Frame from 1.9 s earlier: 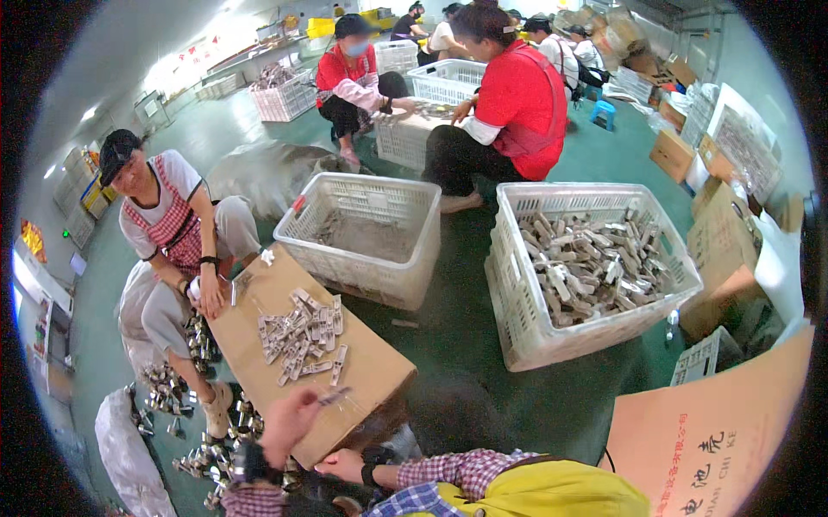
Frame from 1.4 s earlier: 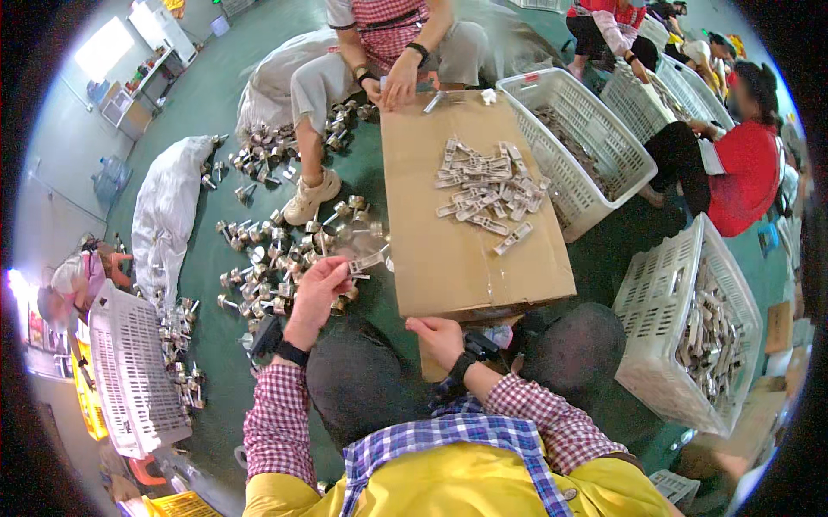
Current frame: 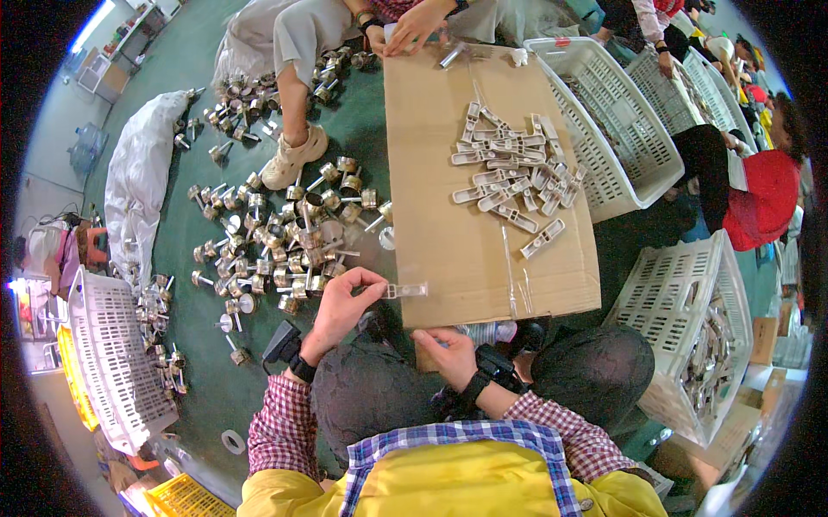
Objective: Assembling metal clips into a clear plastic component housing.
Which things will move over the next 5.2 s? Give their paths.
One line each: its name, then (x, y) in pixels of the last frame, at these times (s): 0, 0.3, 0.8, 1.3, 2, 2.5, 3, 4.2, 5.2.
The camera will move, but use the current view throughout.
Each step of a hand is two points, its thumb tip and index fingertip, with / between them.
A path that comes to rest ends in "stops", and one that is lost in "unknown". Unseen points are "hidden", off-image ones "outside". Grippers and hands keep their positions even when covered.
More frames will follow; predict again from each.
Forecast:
flat metal clip: (502, 195) (502, 195) (502, 195) (502, 195) (404, 229) (404, 272) (405, 271) hidden (395, 272)
flat metal clip: (515, 217) (515, 217) (515, 217) (515, 217) (515, 217) (515, 217) (515, 217) (510, 230) (385, 246)
left hand: (381, 287)/(381, 285) (383, 291)/(383, 290) (380, 293)/(378, 291) (476, 215)/(474, 205) (376, 243)/(378, 235) (378, 269)/(378, 267) (379, 269)/(378, 267) (495, 239)/(513, 233) (359, 247)/(363, 241)
right hand: (419, 335)/(416, 336) (418, 336)/(414, 335) (419, 332)/(414, 333) (404, 332)/(401, 331) (409, 335)/(404, 331) (419, 334)/(414, 335) (421, 335)/(415, 336) (395, 329)/(392, 329) (417, 336)/(414, 337)

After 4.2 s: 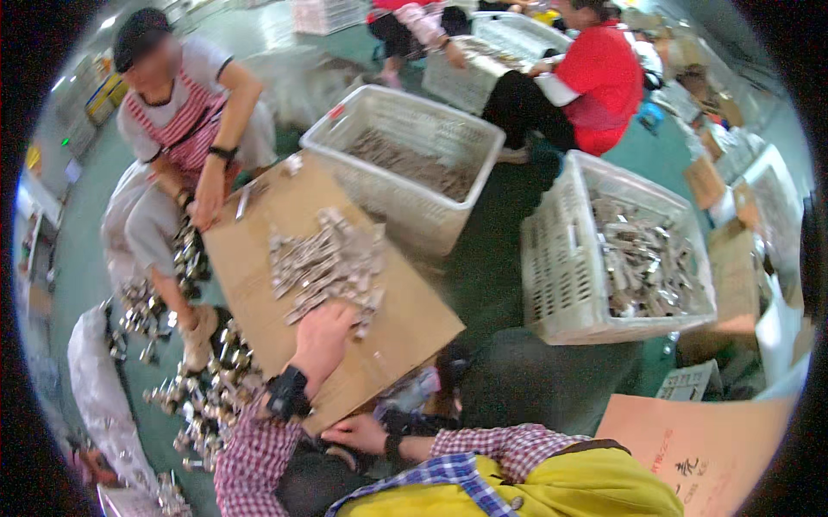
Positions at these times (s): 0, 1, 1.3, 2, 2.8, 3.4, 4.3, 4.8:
flat metal clip: (347, 318) (270, 383) (280, 377) (280, 379) (266, 384) stops
flat metal clip: (305, 305) (305, 305) (305, 305) (305, 305) (305, 305) (264, 324) (277, 355) (275, 355)
left hand: (343, 331)/(352, 318) (257, 392)/(259, 385) (266, 386)/(268, 381) (269, 385)/(271, 381) (243, 346)/(239, 338) (255, 331)/(256, 324) (262, 365)/(262, 361) (260, 366)/(258, 364)
right hand: (324, 436)/(329, 436) (343, 433)/(346, 434) (342, 431)/(344, 432) (345, 431)/(347, 431) (341, 434)/(341, 432) (337, 434)/(340, 433) (347, 429)/(349, 430) (347, 432)/(351, 431)

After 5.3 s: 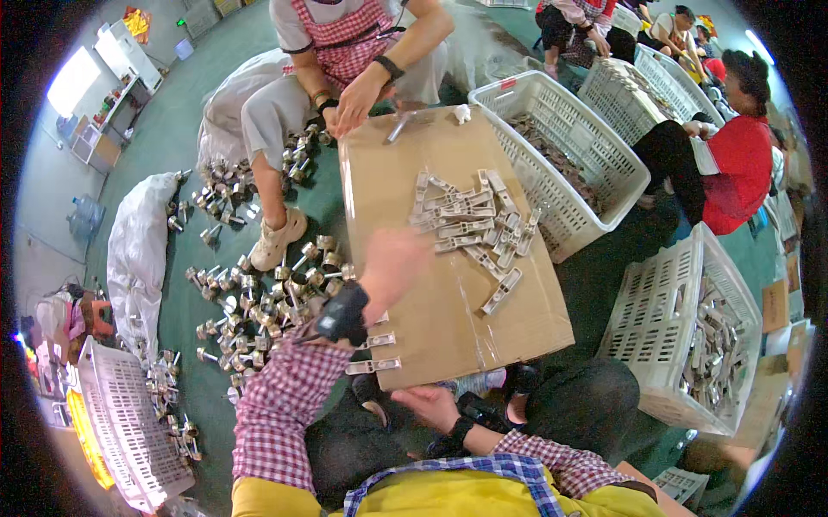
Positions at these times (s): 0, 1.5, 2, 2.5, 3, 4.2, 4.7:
flat metal clip: (458, 242) (369, 272) (367, 272) (360, 274) (352, 276) stops
flat metal clip: hidden hidden hidden hidden (432, 265) (354, 251) (354, 252)
left hand: (427, 255)/(422, 252) (343, 275)/(343, 273) (345, 275)/(343, 274) (397, 271)/(397, 262) (424, 269)/(424, 264) (339, 251)/(340, 249) (341, 252)/(340, 251)
right hand: (396, 396)/(393, 393) (409, 397)/(407, 399) (406, 395)/(404, 398) (405, 394)/(403, 397) (404, 398)/(402, 397) (410, 396)/(407, 398) (412, 395)/(410, 396)

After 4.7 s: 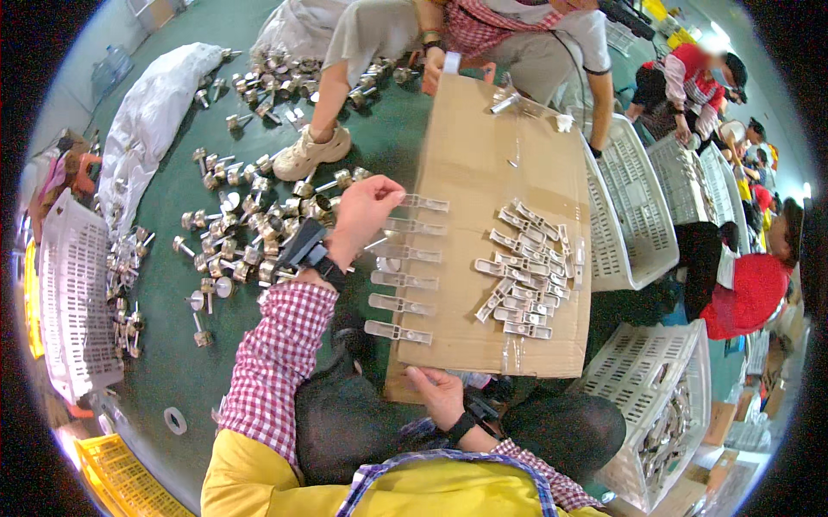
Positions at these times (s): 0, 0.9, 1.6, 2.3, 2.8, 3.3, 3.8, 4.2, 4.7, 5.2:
round metal knob with stem: hidden (387, 241) (250, 257) (418, 308) (419, 309) (425, 313) (424, 314) (423, 314) (421, 307) (419, 284)
left hand: (400, 195)/(397, 194) (391, 268)/(393, 264) (260, 279)/(253, 226) (402, 333)/(413, 282) (405, 328)/(417, 289) (404, 328)/(424, 297) (413, 329)/(433, 299) (412, 329)/(429, 295) (409, 341)/(430, 272) (407, 309)/(429, 269)
right hand: (411, 372)/(405, 371) (423, 382)/(419, 382) (410, 354)/(403, 358) (400, 350)/(394, 355) (400, 345)/(391, 350) (412, 334)/(400, 337) (432, 316)/(417, 327) (426, 335)/(443, 294) (418, 321)/(421, 277) (409, 264)/(414, 263)

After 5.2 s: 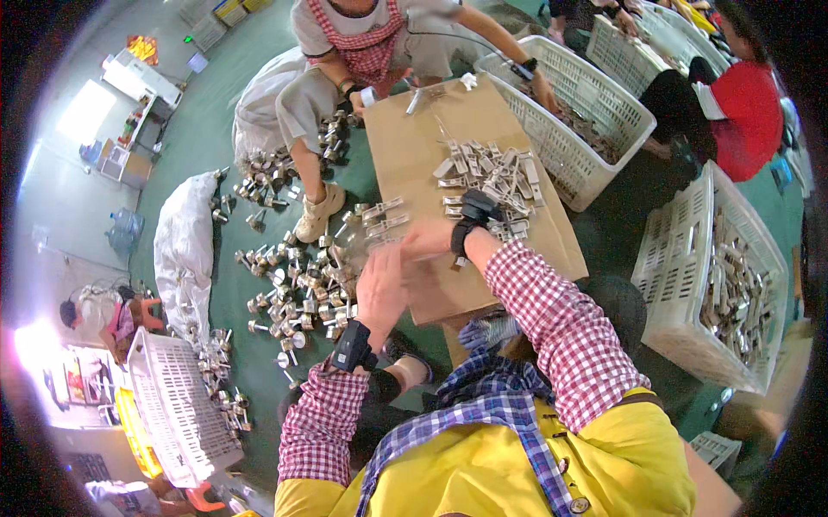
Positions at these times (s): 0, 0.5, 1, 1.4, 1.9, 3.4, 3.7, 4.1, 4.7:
round metal knob with stem: (409, 262) (398, 245) (393, 242) (393, 226) (394, 224) (393, 193) (396, 198) (391, 200) (387, 183)
left hand: (406, 283)/(400, 247) (401, 269)/(390, 233) (389, 243)/(386, 231) (395, 248)/(394, 205) (387, 237)/(389, 204) (374, 206)/(380, 190) (397, 219)/(404, 195) (400, 207)/(406, 179) (386, 203)/(382, 168)
right hand: (397, 252)/(406, 251) (417, 247)/(403, 218) (395, 264)/(385, 218) (390, 247)/(388, 220) (402, 194)/(403, 180) (367, 181)/(363, 172) (400, 196)/(393, 162) (410, 219)/(391, 178) (398, 194)/(383, 177)

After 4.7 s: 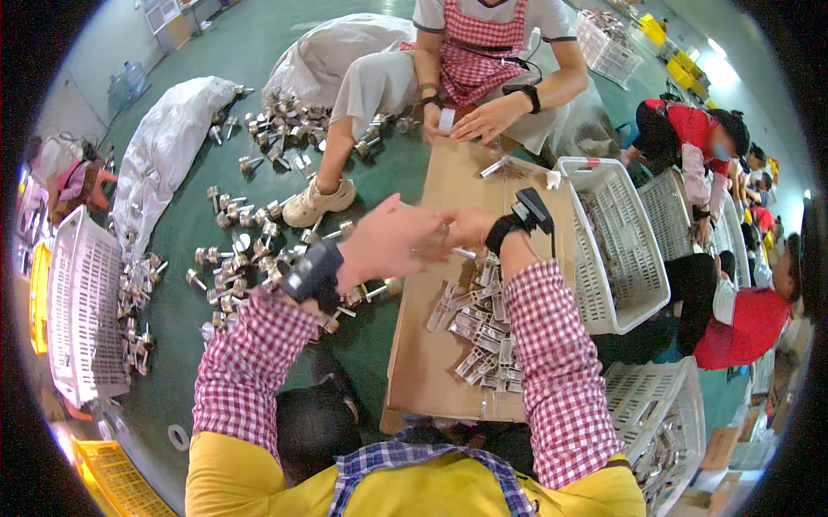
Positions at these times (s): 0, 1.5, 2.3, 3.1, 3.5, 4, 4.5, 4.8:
round metal knob with stem: (436, 240) (441, 174) (447, 174) (424, 269) (427, 238) (429, 221) (441, 191) (429, 189)
left hand: (426, 265)/(443, 224) (424, 198)/(439, 162) (420, 181)/(442, 156) (401, 280)/(424, 244) (408, 271)/(437, 216) (412, 243)/(430, 202) (425, 217)/(443, 178) (416, 198)/(426, 163)
right hand: (441, 258)/(430, 224) (442, 177)/(444, 166) (432, 191)/(444, 159) (419, 296)/(432, 244) (422, 256)/(426, 237) (438, 214)/(446, 197) (431, 227)/(442, 181) (425, 207)/(433, 174)

